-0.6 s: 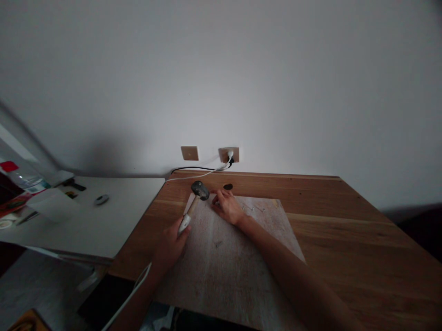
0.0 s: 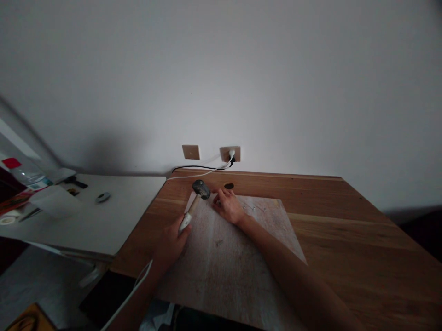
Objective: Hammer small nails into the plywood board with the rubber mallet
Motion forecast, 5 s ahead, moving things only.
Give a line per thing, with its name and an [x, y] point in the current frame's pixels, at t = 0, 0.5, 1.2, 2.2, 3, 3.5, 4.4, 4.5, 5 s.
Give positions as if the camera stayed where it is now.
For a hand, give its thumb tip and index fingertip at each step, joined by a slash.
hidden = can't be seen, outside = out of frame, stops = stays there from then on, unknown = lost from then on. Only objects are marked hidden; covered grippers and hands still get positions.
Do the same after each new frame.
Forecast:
right hand: [214, 205]/[211, 195] [209, 207]/[215, 183] [207, 207]/[215, 181] [211, 205]/[215, 181] [213, 205]/[213, 181] [209, 208]/[214, 181] [213, 208]/[211, 184] stops

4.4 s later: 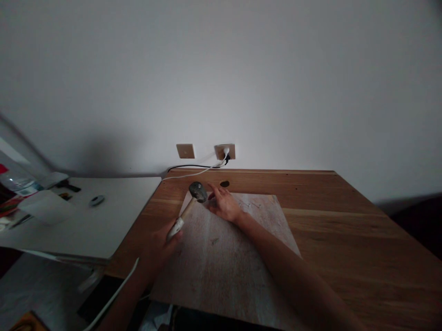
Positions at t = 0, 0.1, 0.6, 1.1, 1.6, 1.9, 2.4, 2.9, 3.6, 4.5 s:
small nail: [214, 240] [214, 240] [214, 240] [214, 240] [214, 240] [208, 222] [201, 199] [202, 201] stops
right hand: [208, 206]/[206, 183] [210, 205]/[206, 184] [210, 204]/[206, 185] [209, 205]/[205, 187] [216, 230]/[205, 222] [217, 245]/[212, 245] [206, 199]/[200, 200] [206, 204]/[202, 207] [204, 204]/[199, 190] [203, 204]/[200, 188]

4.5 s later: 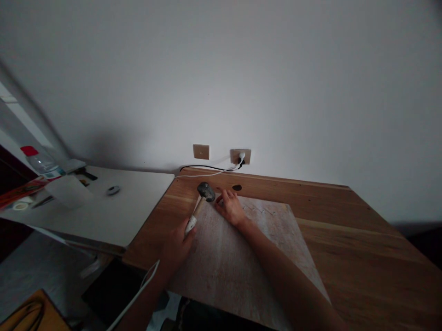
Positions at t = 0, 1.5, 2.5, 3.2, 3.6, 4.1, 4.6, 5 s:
rubber mallet with white handle: [198, 208] [200, 206] [198, 209] [203, 209] [195, 209] [211, 213] [257, 254] [257, 255]
left hand: [192, 228]/[192, 220] [192, 224]/[194, 217] [192, 229]/[192, 222] [194, 228]/[195, 220] [194, 228]/[191, 224] [206, 235]/[203, 222] [247, 271]/[249, 256] [244, 267]/[249, 256]
right hand: [216, 204]/[215, 188] [210, 206]/[218, 183] [216, 204]/[216, 186] [210, 206]/[217, 183] [210, 206]/[215, 185] [234, 216]/[233, 193] [266, 261]/[253, 250] [267, 260]/[252, 248]

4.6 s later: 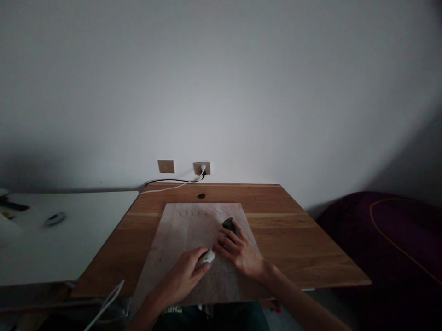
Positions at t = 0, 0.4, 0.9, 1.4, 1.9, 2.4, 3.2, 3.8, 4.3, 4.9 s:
rubber mallet with white handle: [215, 248] [216, 250] [216, 254] [216, 254] [268, 241] [296, 242] [303, 241] stops
plywood board: [202, 245] [202, 245] [206, 244] [223, 244] [256, 238] [279, 238] [286, 236] stops
left hand: [207, 265]/[210, 253] [206, 263]/[210, 252] [169, 261]/[174, 239] [189, 254]/[191, 235] [229, 246]/[224, 230] [266, 252]/[253, 234] [197, 202]/[200, 207] [196, 210]/[199, 210] [196, 214]/[200, 212] [196, 214]/[201, 210]
right hand: [222, 252]/[213, 246] [224, 252]/[213, 246] [225, 285]/[222, 263] [247, 272]/[244, 253] [289, 248]/[283, 241] [319, 243]/[312, 241] [212, 211]/[212, 210] [198, 206]/[200, 213] [199, 205]/[197, 211] [199, 205]/[197, 211]

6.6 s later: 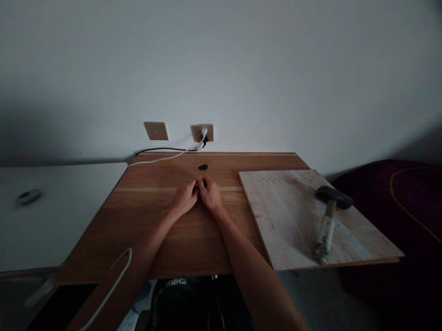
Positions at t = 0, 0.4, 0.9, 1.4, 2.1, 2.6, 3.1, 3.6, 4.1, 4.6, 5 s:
rubber mallet with white handle: [328, 218] [328, 218] [328, 218] [329, 220] [283, 223] [245, 233] [230, 238] stops
plywood board: [305, 212] [305, 212] [305, 212] [299, 213] [256, 220] [227, 226] stops
right hand: [199, 179]/[197, 185] [197, 180]/[196, 181] [326, 200]/[334, 187] [334, 209]/[349, 201] [293, 216]/[308, 203] [267, 187]/[264, 178] [255, 180]/[252, 178] [249, 177]/[248, 178] [251, 173]/[252, 175] [248, 175]/[249, 176] [247, 179]/[253, 186]

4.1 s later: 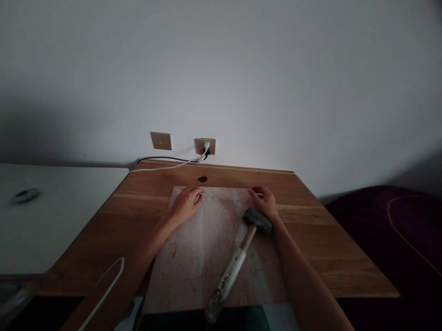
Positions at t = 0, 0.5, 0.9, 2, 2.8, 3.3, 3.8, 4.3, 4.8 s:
left hand: [200, 197]/[205, 195] [200, 197]/[205, 193] [198, 198]/[205, 194] [198, 198]/[205, 196] [202, 195]/[203, 195] [194, 199]/[201, 195] [192, 197]/[199, 195] [193, 196]/[199, 195] [195, 194]/[193, 198]
right hand: [250, 189]/[251, 191] [247, 191]/[248, 192] [246, 194]/[252, 202] [248, 195]/[248, 200] [244, 198]/[240, 196] [242, 199]/[238, 197] stops

